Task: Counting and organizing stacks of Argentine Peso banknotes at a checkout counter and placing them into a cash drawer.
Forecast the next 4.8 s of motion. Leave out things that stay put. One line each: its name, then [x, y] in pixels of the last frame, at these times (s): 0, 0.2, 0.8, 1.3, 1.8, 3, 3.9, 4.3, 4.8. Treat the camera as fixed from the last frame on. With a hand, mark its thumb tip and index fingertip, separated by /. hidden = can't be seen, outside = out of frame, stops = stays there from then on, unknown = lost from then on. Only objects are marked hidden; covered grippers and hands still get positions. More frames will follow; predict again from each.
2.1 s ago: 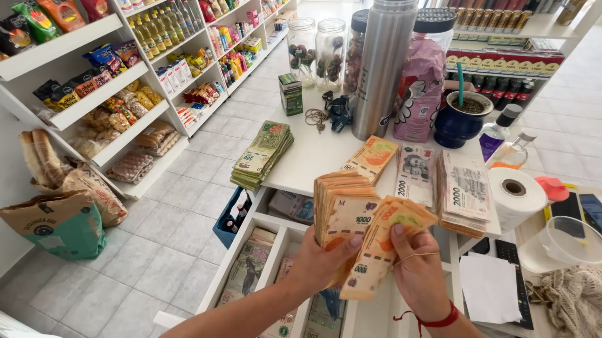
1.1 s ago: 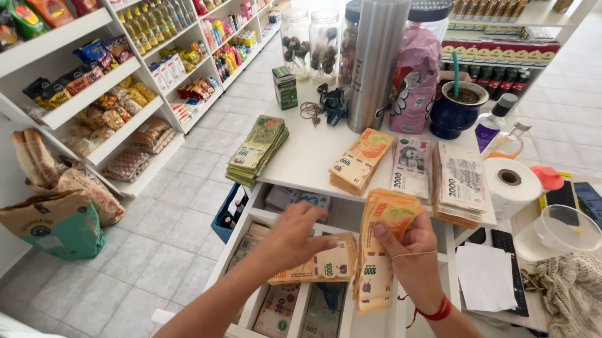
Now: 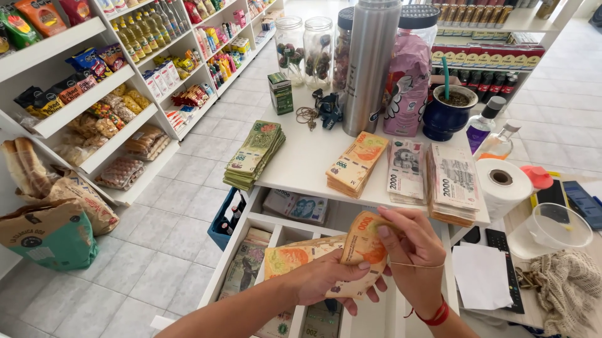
thin bunch of orange 1000-peso notes: [364, 252] [368, 250] [394, 261] [392, 251] [402, 278] [408, 302] [376, 146] hidden hidden
left hand: [370, 264]/[385, 273] [372, 264]/[385, 270] [376, 285]/[370, 307] [378, 278]/[371, 301] [385, 297]/[370, 318] [391, 305]/[392, 314] [377, 164]/[360, 149] [389, 181]/[351, 134] [379, 180]/[355, 161]
right hand: [383, 229]/[381, 213] [390, 225]/[389, 214] [399, 253]/[391, 258] [360, 278]/[353, 246] [407, 278]/[410, 269] [479, 233]/[473, 256] [441, 261]/[444, 274] [390, 263]/[400, 277] [372, 255]/[386, 266]

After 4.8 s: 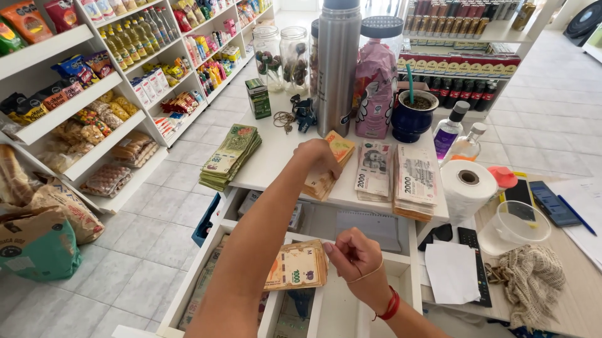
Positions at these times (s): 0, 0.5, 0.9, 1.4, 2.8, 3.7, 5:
stack of orange 1000-peso notes: [329, 167] [310, 171] [301, 174] [293, 183] [291, 153] [290, 156] [331, 164]
left hand: [342, 178]/[322, 161] [314, 188]/[293, 159] [283, 170]/[249, 178] [291, 194]/[279, 186] [272, 164]/[270, 133] [269, 161]/[263, 153] [293, 254]/[284, 228]
right hand: [329, 245]/[341, 255] [339, 168]/[342, 152] [293, 161]/[317, 144] [295, 176]/[319, 154] [314, 160]/[305, 139] [312, 157]/[300, 149] [338, 141]/[334, 136]

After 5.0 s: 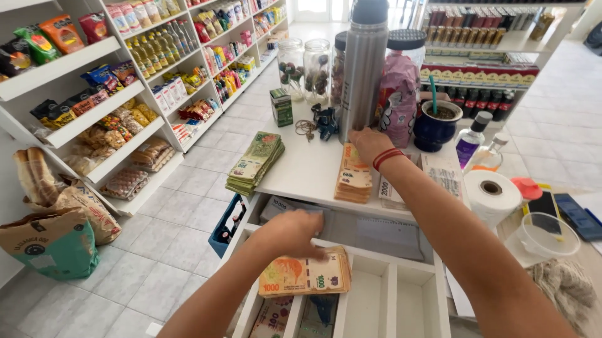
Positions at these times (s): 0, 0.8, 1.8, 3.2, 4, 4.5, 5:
thick wad of orange 1000-peso notes: [305, 273] [331, 249] [329, 229] [310, 211] [319, 215] [314, 211] [305, 207]
thin bunch of orange 1000-peso notes: hidden hidden hidden [342, 244] [364, 239] [378, 240] [365, 238]
left hand: [325, 260]/[314, 234] [331, 271]/[325, 236] [346, 251]/[342, 236] [334, 236]/[331, 217] [346, 244]/[321, 230] [333, 222]/[322, 218] [323, 215]/[323, 204]
right hand: [362, 150]/[358, 145] [347, 246]/[359, 209] [347, 248]/[360, 246] [331, 248]/[337, 240] [374, 217]/[367, 211] [381, 220]/[382, 216] [372, 219]/[372, 234]

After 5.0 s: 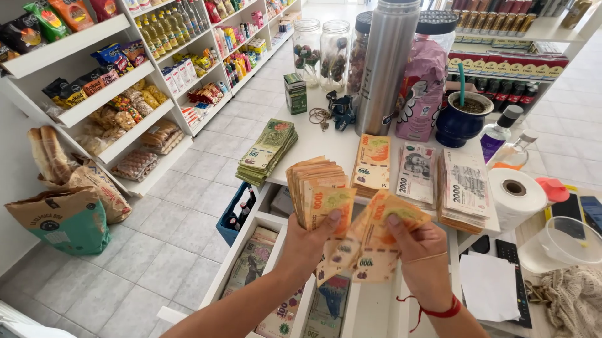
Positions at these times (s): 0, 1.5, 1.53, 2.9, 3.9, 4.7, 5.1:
thick wad of orange 1000-peso notes: [320, 202] [335, 194] [335, 194] [311, 266] [312, 256] stops
thin bunch of orange 1000-peso notes: [381, 237] [365, 252] [365, 252] [400, 227] [405, 227] [361, 267] [367, 254]
left hand: [339, 212]/[338, 199] [361, 240]/[360, 217] [360, 237]/[361, 217] [318, 271]/[311, 248] [353, 235]/[338, 234] [346, 235]/[349, 215] [349, 217]/[366, 212]
right hand: [390, 218]/[389, 233] [377, 230]/[374, 226] [378, 228]/[376, 225] [423, 217]/[423, 208] [428, 216]/[425, 211] [361, 248]/[356, 237] [372, 229]/[380, 224]

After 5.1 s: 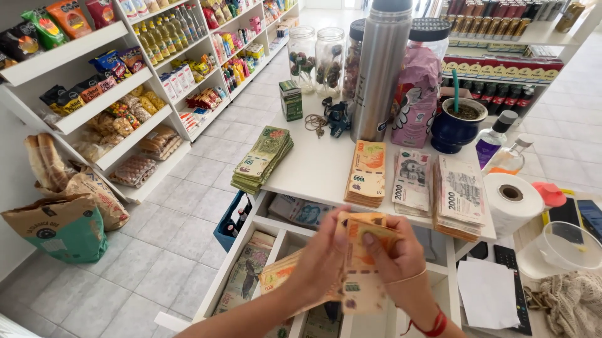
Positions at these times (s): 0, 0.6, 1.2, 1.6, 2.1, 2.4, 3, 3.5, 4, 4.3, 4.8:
thick wad of orange 1000-peso notes: [287, 272] [287, 272] [287, 272] [287, 272] [287, 272] [287, 272] [305, 291] [317, 279] stops
thin bunch of orange 1000-peso notes: [363, 261] [373, 259] [385, 250] [395, 261] [396, 296] [393, 261] [377, 155] [366, 169] [370, 165] [366, 162] hidden
left hand: [344, 224]/[361, 219] [371, 282]/[384, 295] [367, 271]/[364, 291] [376, 286]/[373, 301] [357, 306]/[352, 299] [348, 288]/[366, 285] [319, 297]/[308, 246] [325, 316]/[311, 236] [366, 165]/[351, 142] [361, 157]/[346, 134] [326, 312]/[323, 236]
right hand: [367, 236]/[375, 230] [386, 234]/[400, 237] [435, 217]/[459, 219] [395, 246]/[379, 240] [433, 292]/[416, 307] [436, 256]/[435, 260] [393, 115]/[389, 113] [370, 135]/[366, 130] [376, 157]/[381, 155] [384, 167]/[389, 163] [411, 179]/[402, 171]

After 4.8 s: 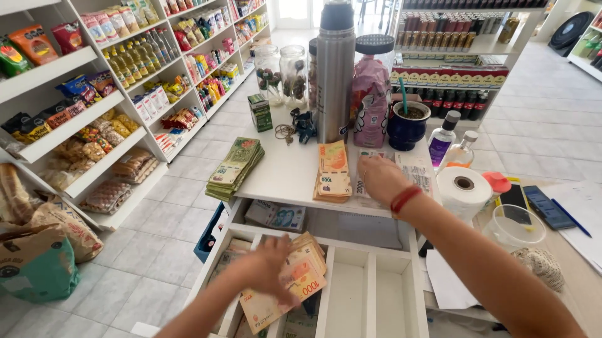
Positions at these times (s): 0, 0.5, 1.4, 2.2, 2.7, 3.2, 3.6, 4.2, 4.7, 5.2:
thick wad of orange 1000-peso notes: [290, 280] [294, 257] [306, 238] [271, 222] [287, 227] [286, 228] [291, 228] [292, 229] [297, 233] [300, 236]
thin bunch of orange 1000-peso notes: hidden hidden hidden [307, 235] [321, 245] [343, 254] [332, 248] [343, 241] [348, 228] [347, 226]
left hand: [297, 307]/[293, 238] [294, 281]/[286, 244] [315, 249]/[322, 239] [297, 235]/[297, 220] [311, 248]/[309, 229] [300, 228]/[304, 223] [314, 243]/[312, 228] [315, 248]/[307, 228] [320, 259]/[316, 239] [318, 261]/[321, 240]
right hand: [370, 179]/[362, 174] [327, 286]/[334, 242] [321, 235]/[338, 218] [315, 268]/[308, 255] [325, 228]/[334, 208] [340, 228]/[341, 229] [331, 227]/[325, 229] [345, 218]/[346, 222] [364, 211]/[367, 220] [361, 206]/[361, 201]

